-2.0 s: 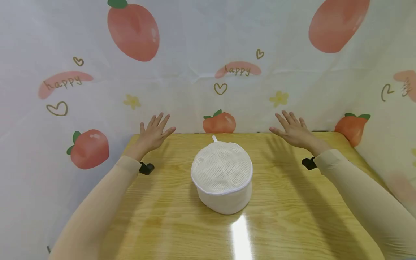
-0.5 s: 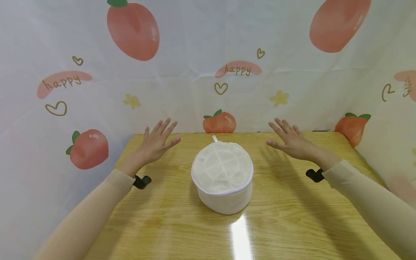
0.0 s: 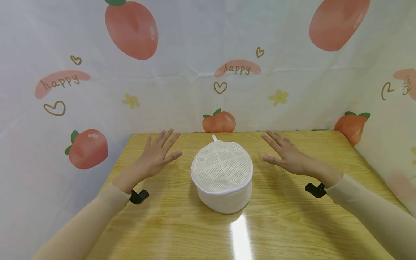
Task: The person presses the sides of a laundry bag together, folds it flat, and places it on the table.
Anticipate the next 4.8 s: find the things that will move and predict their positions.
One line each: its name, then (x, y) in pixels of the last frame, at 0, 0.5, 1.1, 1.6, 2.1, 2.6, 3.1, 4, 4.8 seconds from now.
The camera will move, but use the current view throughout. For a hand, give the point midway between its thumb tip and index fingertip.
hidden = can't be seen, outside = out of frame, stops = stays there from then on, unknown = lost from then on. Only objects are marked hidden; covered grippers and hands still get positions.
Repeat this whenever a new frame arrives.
left hand: (177, 144) (184, 160) unknown
right hand: (262, 147) (257, 161) (255, 163) unknown

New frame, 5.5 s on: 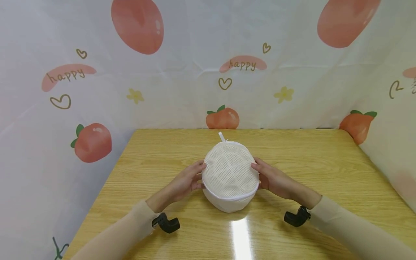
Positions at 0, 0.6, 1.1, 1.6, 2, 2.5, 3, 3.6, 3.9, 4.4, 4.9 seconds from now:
left hand: (206, 163) (205, 164) (208, 165) (205, 157) (197, 167) (202, 178) (204, 174) (195, 154) (206, 148) (208, 152) (211, 156)
right hand: (247, 162) (248, 163) (246, 164) (247, 149) (241, 140) (234, 136) (231, 146) (249, 143) (257, 158) (247, 167) (245, 168)

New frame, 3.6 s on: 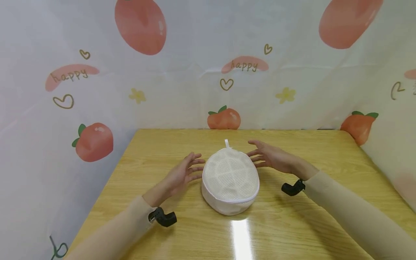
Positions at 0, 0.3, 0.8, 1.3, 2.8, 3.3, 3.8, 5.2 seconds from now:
left hand: (196, 155) (207, 148) (209, 152) (212, 156) (210, 158) (228, 176) (227, 175) (224, 188)
right hand: (250, 143) (258, 158) (248, 167) (246, 168) (251, 160) (236, 168) (233, 176) (233, 189)

